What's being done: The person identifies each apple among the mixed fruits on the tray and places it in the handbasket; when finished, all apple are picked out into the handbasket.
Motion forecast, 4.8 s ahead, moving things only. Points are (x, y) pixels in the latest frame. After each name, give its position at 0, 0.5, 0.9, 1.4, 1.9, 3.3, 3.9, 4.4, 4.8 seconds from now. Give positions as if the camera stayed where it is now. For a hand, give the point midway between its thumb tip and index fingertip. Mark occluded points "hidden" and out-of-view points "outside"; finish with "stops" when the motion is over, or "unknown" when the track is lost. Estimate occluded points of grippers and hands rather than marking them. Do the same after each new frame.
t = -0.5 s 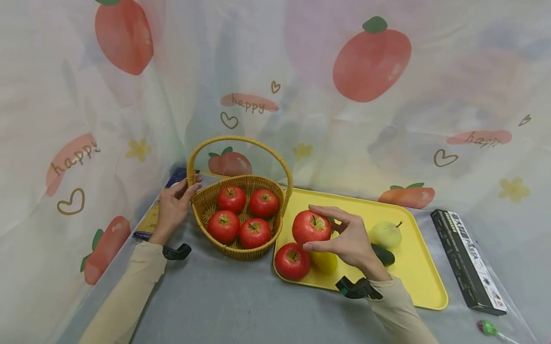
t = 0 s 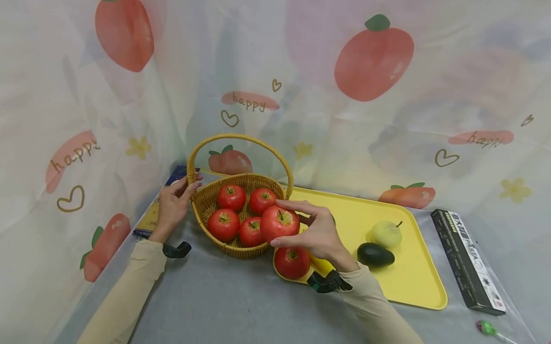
red apple: (280, 224) (249, 212) (235, 200) (226, 196) (218, 194) (210, 202) stops
right hand: (285, 219) (253, 205) (241, 195) (230, 190) (222, 186) (216, 198) (261, 219) (302, 246) (304, 258)

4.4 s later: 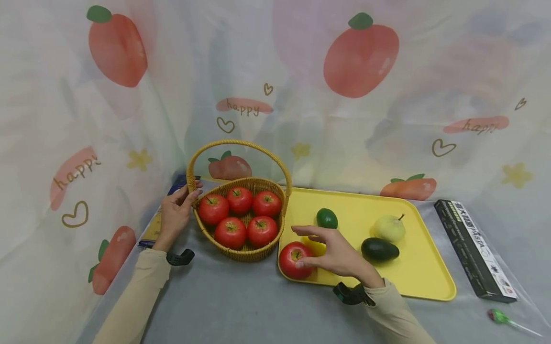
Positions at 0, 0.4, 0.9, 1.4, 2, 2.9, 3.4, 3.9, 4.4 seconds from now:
red apple: (296, 261) (296, 260) (296, 259) (294, 255) (288, 237) (257, 213) (243, 207) (240, 203) (241, 202)
right hand: (303, 245) (305, 258) (302, 259) (304, 254) (302, 232) (270, 207) (257, 202) (252, 196) (252, 194)

